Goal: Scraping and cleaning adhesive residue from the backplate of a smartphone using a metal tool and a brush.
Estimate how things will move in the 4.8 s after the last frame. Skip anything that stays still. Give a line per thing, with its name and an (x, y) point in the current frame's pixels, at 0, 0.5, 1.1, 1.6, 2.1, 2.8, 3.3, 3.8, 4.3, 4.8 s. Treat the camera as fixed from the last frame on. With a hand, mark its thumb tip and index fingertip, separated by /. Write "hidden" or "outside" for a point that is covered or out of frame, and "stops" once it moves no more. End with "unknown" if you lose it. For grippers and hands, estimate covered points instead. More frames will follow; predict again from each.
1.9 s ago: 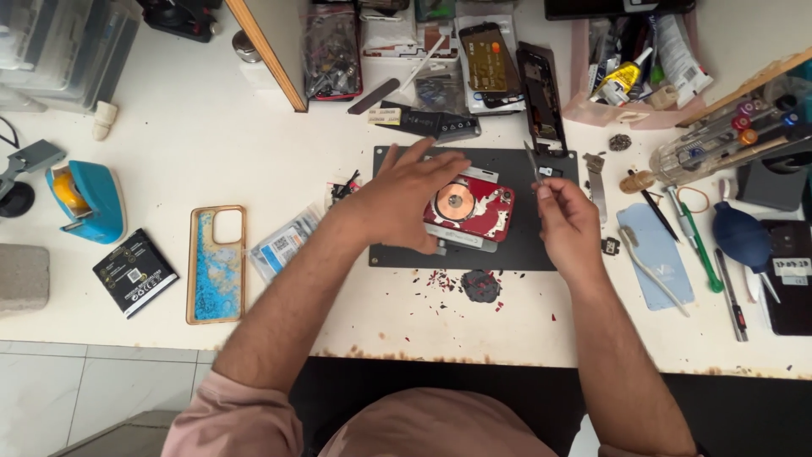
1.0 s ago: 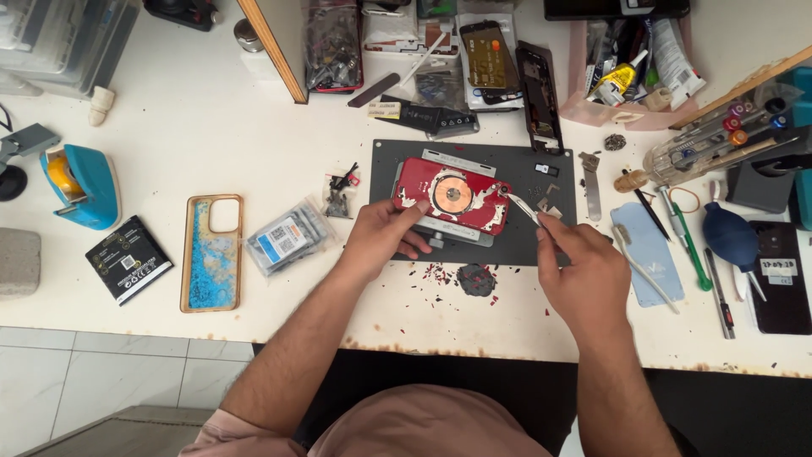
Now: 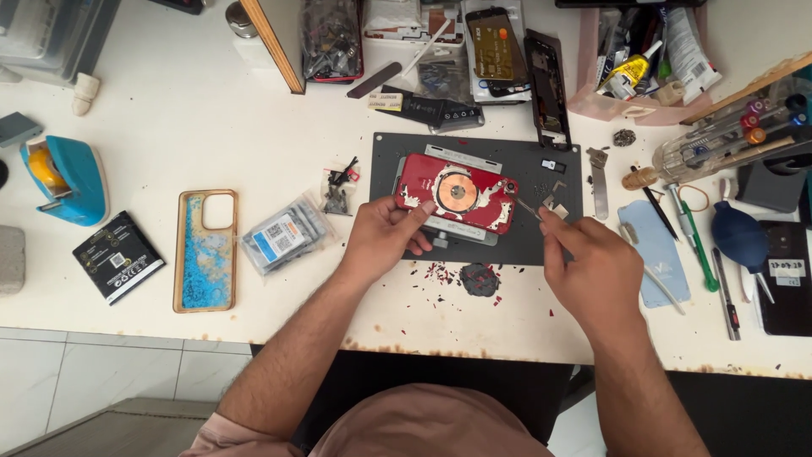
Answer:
metal scalpel: (535, 213) (528, 208) (523, 202) (519, 199) (518, 202) (532, 192) (543, 186) (557, 193) (532, 185) (530, 203)
left hand: (430, 207)/(423, 219) (430, 206)/(425, 215) (433, 216)/(429, 209) (387, 190)/(387, 219) (428, 217)/(404, 184) (435, 222)/(421, 193) (436, 225)/(427, 203) (432, 226)/(426, 200) (443, 232)/(431, 201) (423, 158)/(409, 146)
right hand: (549, 231)/(542, 217) (544, 231)/(539, 213) (540, 229)/(533, 204) (539, 229)/(529, 207) (537, 231)/(529, 208) (547, 208)/(543, 196) (561, 201)/(556, 189) (537, 212)/(545, 211) (494, 219)/(506, 190) (490, 232)/(505, 213)

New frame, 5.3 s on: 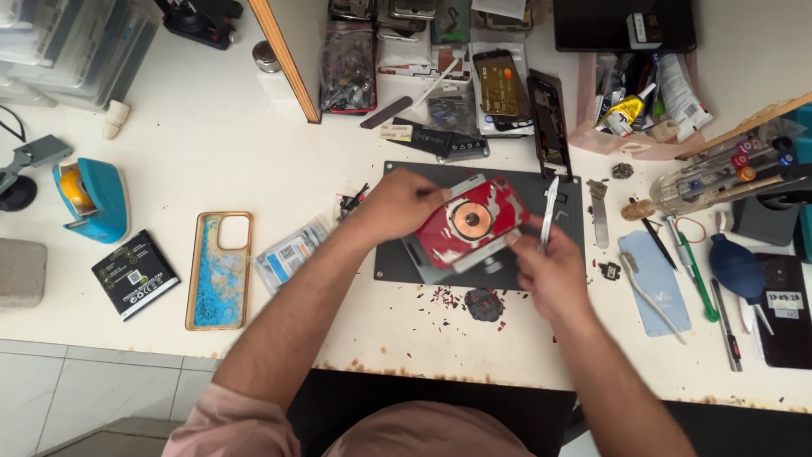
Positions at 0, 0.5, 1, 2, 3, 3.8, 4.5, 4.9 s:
red smartphone in a grey repair clamp: (469, 222) (476, 237) stops
metal scalpel: (548, 215) (522, 185) (498, 197) (478, 210) (480, 208) (490, 203) stops
left hand: (451, 196)/(446, 200) (443, 241)/(447, 236) (441, 230)/(443, 216) stops
right hand: (509, 239)/(518, 222) (508, 215)/(509, 193) (510, 216)/(503, 198) (496, 230)/(486, 210) (503, 228)/(490, 209) (506, 214)/(497, 202) (507, 208)/(497, 198) (504, 215)/(497, 204)

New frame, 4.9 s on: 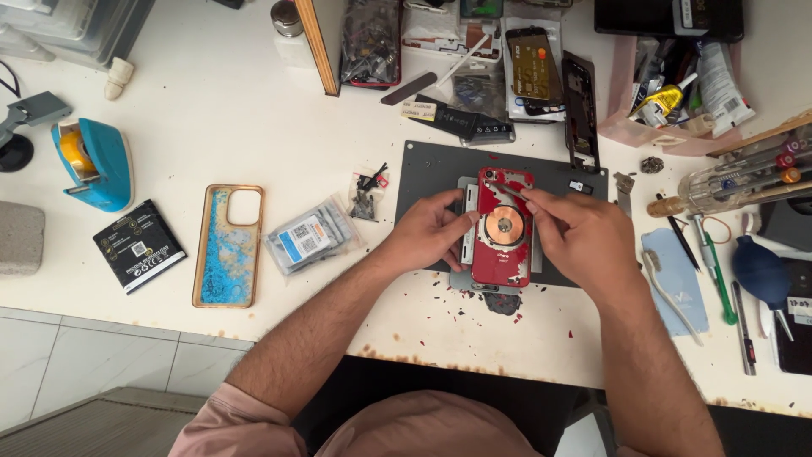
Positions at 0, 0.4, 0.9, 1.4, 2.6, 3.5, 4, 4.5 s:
right hand: (533, 206)/(526, 194) (547, 223)/(540, 211) (547, 232)/(532, 216) (544, 233)/(528, 214) (542, 226)/(532, 207) (531, 226)/(519, 202) (533, 223)/(523, 201) (526, 216)/(520, 198)

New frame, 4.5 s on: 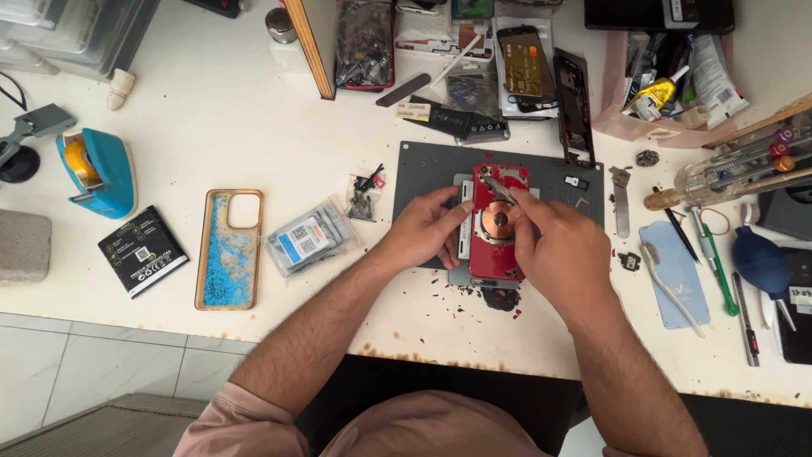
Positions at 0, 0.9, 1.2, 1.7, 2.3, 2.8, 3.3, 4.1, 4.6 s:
metal scalpel: (504, 192) (534, 206) (551, 205) (541, 230) (538, 224) stops
right hand: (520, 212)/(514, 194) (550, 223)/(550, 210) (566, 218)/(564, 205) (558, 251)/(551, 237) (561, 244)/(549, 229) (567, 243)/(554, 229) stops

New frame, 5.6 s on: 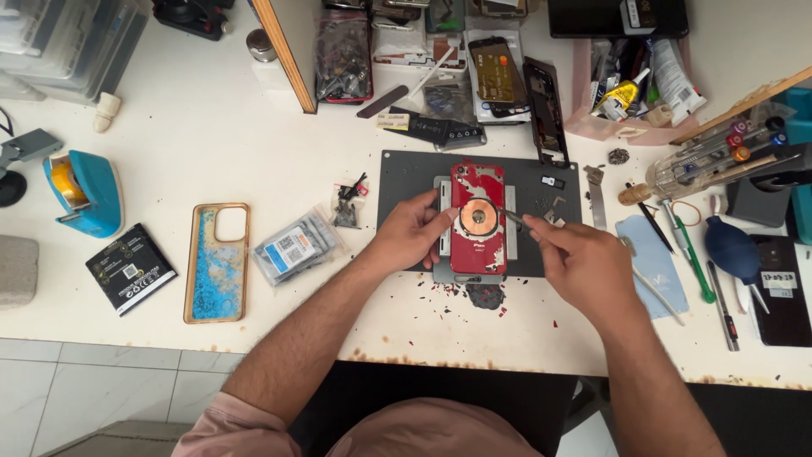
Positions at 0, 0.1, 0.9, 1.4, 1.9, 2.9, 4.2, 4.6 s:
left hand: (449, 215)/(452, 198) (452, 215)/(452, 197) (451, 210)/(447, 202) (452, 201)/(452, 194) (452, 202)/(435, 185) (455, 206)/(446, 194) stops

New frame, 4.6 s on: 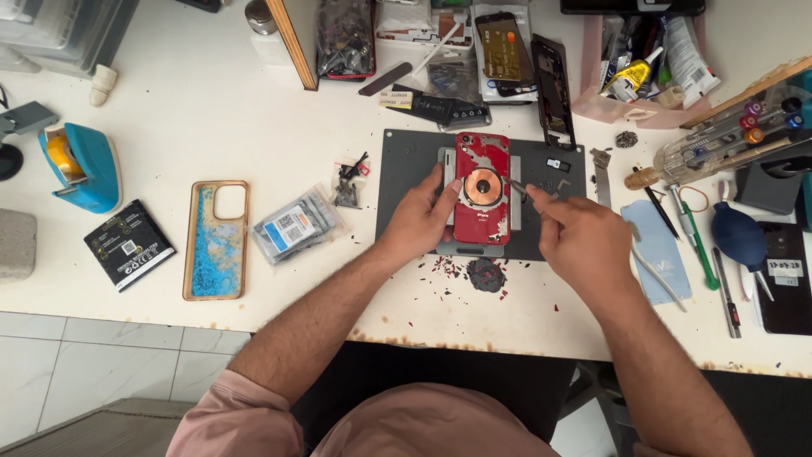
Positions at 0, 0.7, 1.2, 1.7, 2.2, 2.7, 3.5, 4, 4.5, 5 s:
metal scalpel: (524, 190) (523, 187) (526, 185) (526, 182) (528, 175) (540, 195) (525, 211) stops
right hand: (549, 208)/(539, 199) (547, 201)/(535, 188) (547, 197)/(537, 186) (547, 196)/(536, 184) (546, 186)/(540, 178) (560, 208)/(549, 192) (548, 236)/(533, 218) (547, 238)/(530, 215) (550, 243)/(529, 213) (544, 237)/(536, 211)

